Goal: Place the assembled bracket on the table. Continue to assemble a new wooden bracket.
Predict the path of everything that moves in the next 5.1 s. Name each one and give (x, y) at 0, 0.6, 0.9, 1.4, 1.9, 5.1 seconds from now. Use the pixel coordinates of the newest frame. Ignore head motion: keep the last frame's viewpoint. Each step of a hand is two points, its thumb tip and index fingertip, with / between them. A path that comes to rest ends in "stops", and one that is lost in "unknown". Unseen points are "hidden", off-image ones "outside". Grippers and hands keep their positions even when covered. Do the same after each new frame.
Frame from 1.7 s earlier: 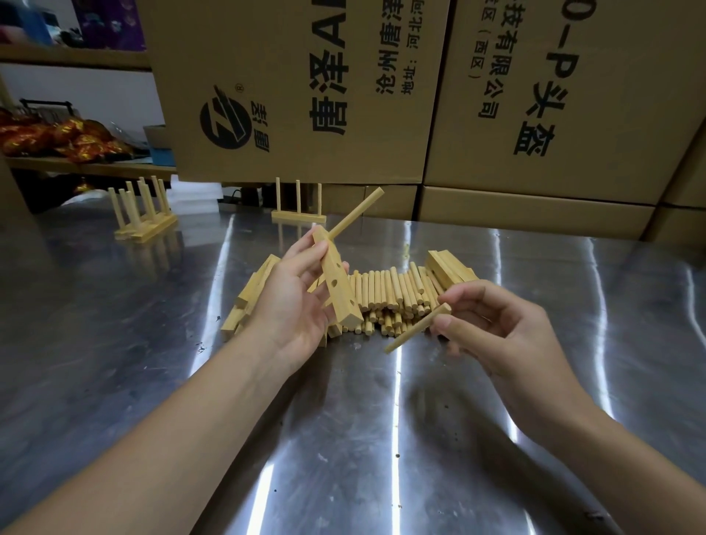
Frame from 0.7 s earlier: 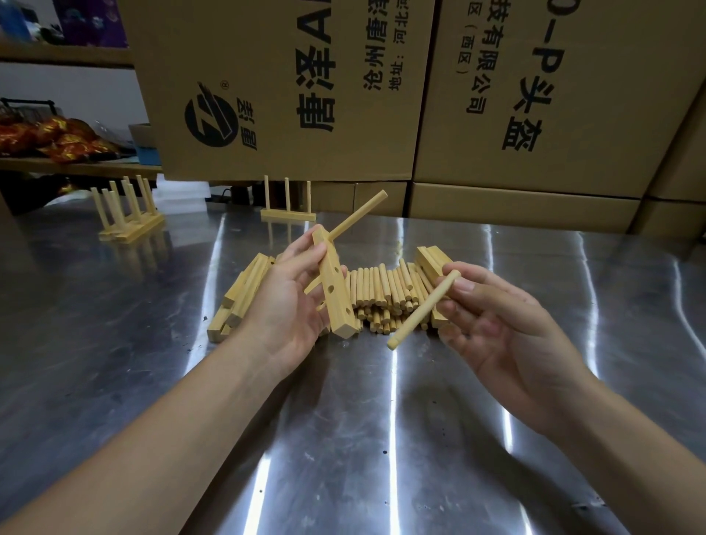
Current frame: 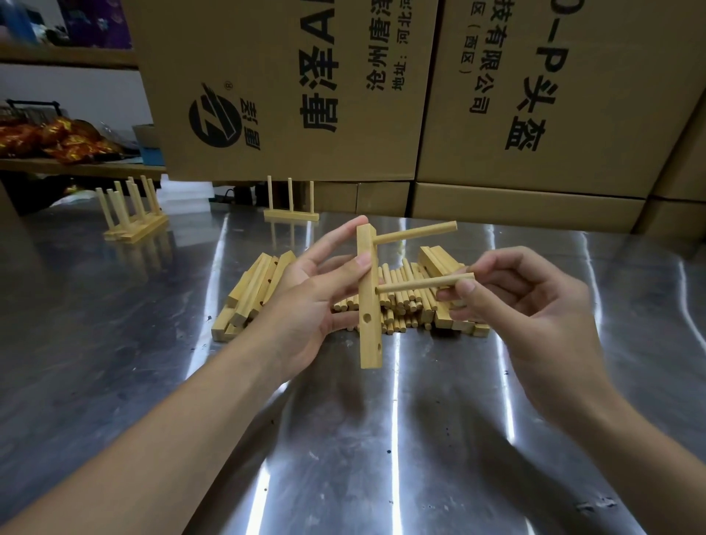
wooden bracket bar with peg: (368, 296) (361, 298) (372, 305) (385, 320) (398, 329) (347, 216)
round wooden dowel: (425, 283) (415, 297) (425, 309) (424, 325) (429, 338) (348, 196)
left hand: (373, 259)/(371, 218) (374, 258)/(375, 222) (382, 263)/(386, 226) (400, 282)/(404, 239) (420, 296)/(426, 249) unknown
right hand: (465, 285)/(470, 278) (454, 293)/(455, 320) (442, 305)/(451, 336) (429, 306)/(445, 357) (420, 317)/(427, 366) unknown

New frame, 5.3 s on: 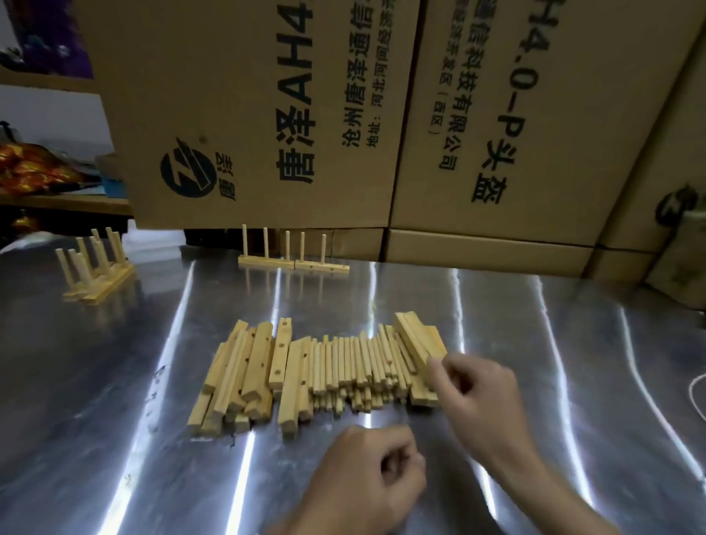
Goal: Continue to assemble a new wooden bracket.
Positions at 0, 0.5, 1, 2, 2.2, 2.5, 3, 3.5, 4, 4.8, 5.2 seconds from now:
wooden bar with holes: (425, 336) (425, 336) (454, 309) (357, 475) (355, 473) (355, 473) (358, 473) (358, 474) (355, 483) stops
round wooden dowel: hidden hidden hidden hidden hidden hidden hidden hidden (367, 397) (376, 413) (403, 400)
left hand: (425, 450)/(403, 463) (416, 449)/(394, 467) (408, 435)/(394, 459) (327, 379)/(327, 379) (344, 387)/(344, 385) (351, 392)/(350, 387) (389, 383)/(376, 354) (390, 371)/(383, 366) (324, 397)/(328, 378) (330, 417)/(337, 400) (329, 505)/(318, 476)
right hand: (433, 362)/(461, 396) (439, 389)/(446, 349) (493, 354)/(492, 342) (385, 477)/(394, 459) (382, 476)/(391, 458) (382, 475)/(389, 457) (385, 475)/(392, 455) (382, 474)/(390, 456) (405, 420)/(405, 385) (404, 426)/(404, 410) (427, 404)/(425, 397)

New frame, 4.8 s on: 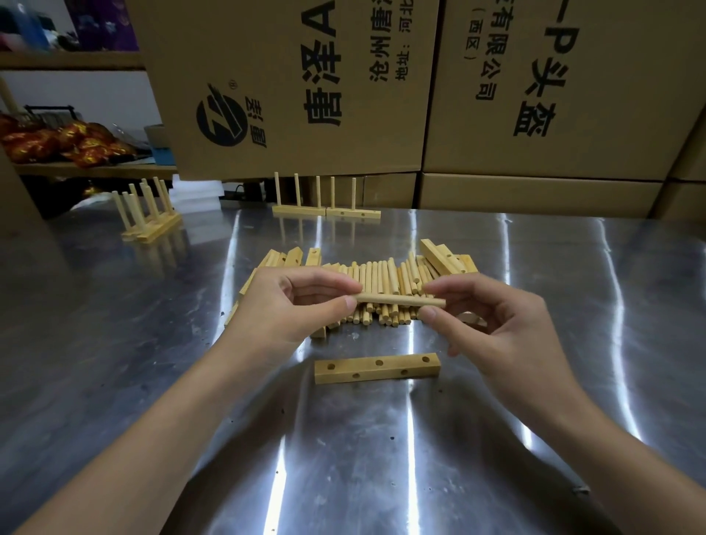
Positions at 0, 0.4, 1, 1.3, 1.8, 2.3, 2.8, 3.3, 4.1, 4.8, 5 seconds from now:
wooden bar with holes: (377, 367) (378, 368) (365, 336) (358, 341) (345, 343) (361, 354) (365, 345) (363, 351) (369, 350) stops
round wooden dowel: (397, 299) (426, 289) (427, 278) (417, 285) (416, 295) (410, 309) (411, 303) (414, 311) (420, 317) (418, 312) (422, 320)
left hand: (352, 305)/(358, 287) (353, 390)/(343, 368) (354, 286)/(368, 274) (359, 290)/(364, 272) (366, 299)/(357, 288) (385, 309)/(380, 298) (386, 308)/(394, 282) (387, 314)/(396, 292) (394, 314)/(403, 297) stops
right hand: (427, 311)/(426, 293) (452, 292)/(449, 285) (453, 289)/(455, 274) (442, 301)/(444, 280) (447, 290)/(445, 320) (421, 307)/(427, 333) (423, 310)/(434, 339) (424, 313)/(423, 358) (428, 304)/(431, 354) (423, 298)/(420, 344) (421, 306)/(432, 341)

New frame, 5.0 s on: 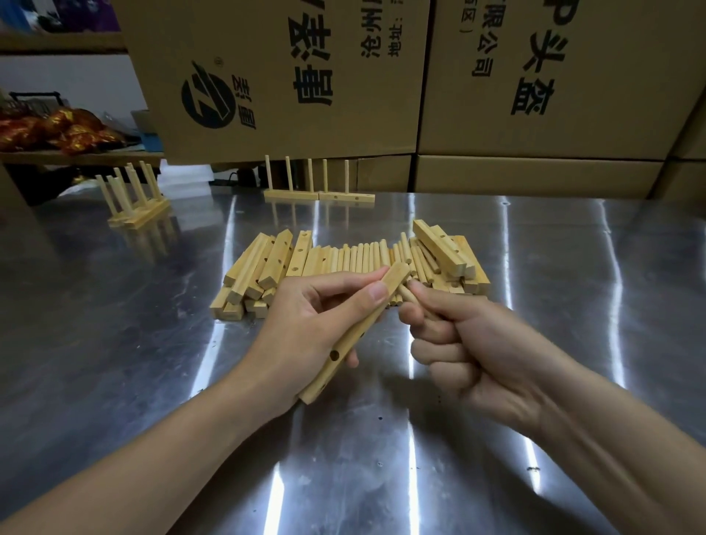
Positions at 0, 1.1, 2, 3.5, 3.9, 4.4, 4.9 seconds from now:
wooden bar with holes: (355, 332) (346, 324) (281, 289) (328, 321) (322, 315) (323, 318) (324, 322)
round wooden dowel: (410, 297) (400, 287) (290, 204) (360, 231) (383, 244) (394, 260) (397, 278)
round wooden dowel: hidden hidden hidden (395, 260) (366, 328) (366, 322) (340, 329)
left hand: (378, 292)/(390, 274) (370, 280)/(381, 261) (276, 243)/(298, 225) (330, 257)/(359, 254) (326, 248)/(350, 236) (332, 247)/(360, 237) (336, 247)/(367, 248)
right hand: (410, 284)/(421, 318) (415, 261)/(391, 306) (410, 274)/(408, 241) (387, 266)/(375, 267) (349, 328)/(353, 337) (342, 321)/(364, 341) (347, 318)/(354, 370)

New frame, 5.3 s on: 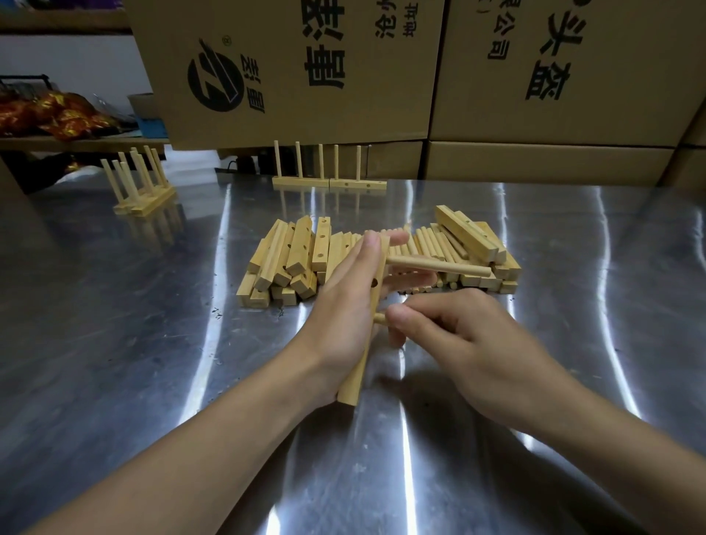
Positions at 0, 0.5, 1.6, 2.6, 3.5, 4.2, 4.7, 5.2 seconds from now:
wooden bar with holes: (368, 318) (372, 312) (362, 312) (376, 367) (374, 415) (333, 292) (333, 355) (333, 363)
round wooden dowel: (439, 265) (441, 259) (420, 248) (437, 262) (446, 291) (372, 215) (378, 224) (374, 227)
round wooden dowel: (382, 319) (383, 314) (382, 306) (393, 320) hidden (381, 274) (381, 285) (379, 288)
left hand: (371, 230)/(416, 237) (370, 227)/(411, 241) (356, 225)/(393, 240) (379, 233)/(411, 249) (404, 252)/(419, 281) (305, 206)/(346, 221) (313, 210)/(345, 230) (308, 210)/(337, 238)
right hand: (394, 308)/(408, 352) (399, 296)/(422, 352) (398, 293)/(406, 327) (385, 345)/(388, 325) (404, 362)/(398, 351) (412, 318)/(427, 285) (426, 273)/(435, 314) (414, 276)/(425, 316)

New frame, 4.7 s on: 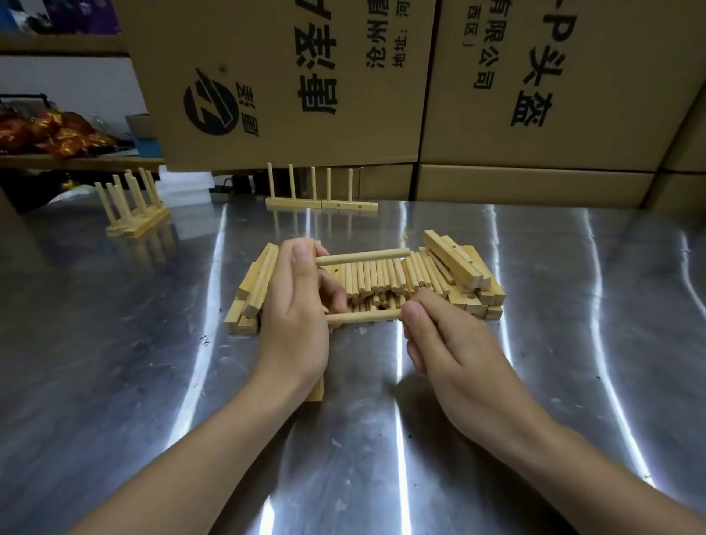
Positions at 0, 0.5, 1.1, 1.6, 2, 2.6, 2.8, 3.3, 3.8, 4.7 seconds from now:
wooden bar with holes: (318, 386) (316, 396) (343, 397) (346, 444) (317, 401) (308, 325) (308, 320) (308, 320) (309, 322) (320, 322)
round wooden dowel: (363, 256) (358, 259) (391, 275) (419, 309) (373, 273) (312, 241) (311, 240) (316, 240) (319, 240) (341, 239)
round wooden dowel: (365, 317) (363, 320) (363, 332) (371, 330) (377, 329) (322, 296) (322, 297) (326, 301) (330, 299) (352, 291)
round wooden dowel: hidden hidden hidden hidden hidden hidden hidden hidden (444, 266) (413, 364)
left hand: (299, 243)/(331, 261) (294, 244)/(322, 269) (331, 253)/(364, 279) (372, 272)/(387, 301) (316, 245)/(340, 277) (280, 252)/(319, 269) (279, 248)/(320, 266) (275, 243)/(321, 265) (279, 245)/(323, 267) (297, 252)/(336, 272)
right hand: (408, 305)/(417, 346) (397, 308)/(406, 349) (380, 342)/(379, 343) (377, 370)/(369, 360) (386, 350)/(400, 321) (425, 310)/(426, 312) (428, 296)/(429, 303) (427, 301)/(431, 283) (477, 265)/(469, 253) (387, 363)/(374, 349)

